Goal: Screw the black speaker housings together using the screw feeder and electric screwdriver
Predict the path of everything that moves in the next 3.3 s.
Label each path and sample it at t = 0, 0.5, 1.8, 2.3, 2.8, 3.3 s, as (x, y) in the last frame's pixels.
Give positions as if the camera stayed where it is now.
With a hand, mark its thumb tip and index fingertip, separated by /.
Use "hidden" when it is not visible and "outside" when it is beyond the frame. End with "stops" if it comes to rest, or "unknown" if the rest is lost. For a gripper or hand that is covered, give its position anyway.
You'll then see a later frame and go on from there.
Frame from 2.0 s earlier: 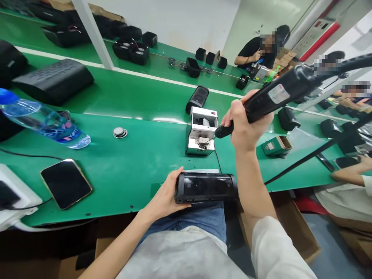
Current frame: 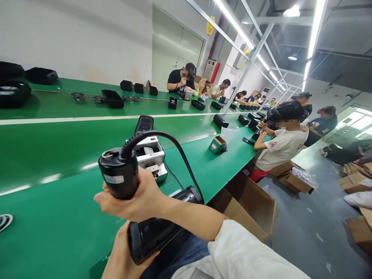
black cylindrical speaker housing: (165, 227) (171, 220) (172, 219) stops
black electric screwdriver: (120, 175) (180, 143) (150, 137) (172, 140) (167, 162) (163, 177)
left hand: (152, 243)/(136, 220) (156, 250)/(139, 217) (158, 251)/(138, 216) (158, 251)/(138, 216) (158, 252)/(139, 217) (163, 258)/(143, 217)
right hand: (58, 222)/(117, 193) (145, 150)/(159, 141) (119, 154)/(137, 140) (144, 143)/(159, 141) (146, 161)/(160, 156) (148, 184)/(156, 175)

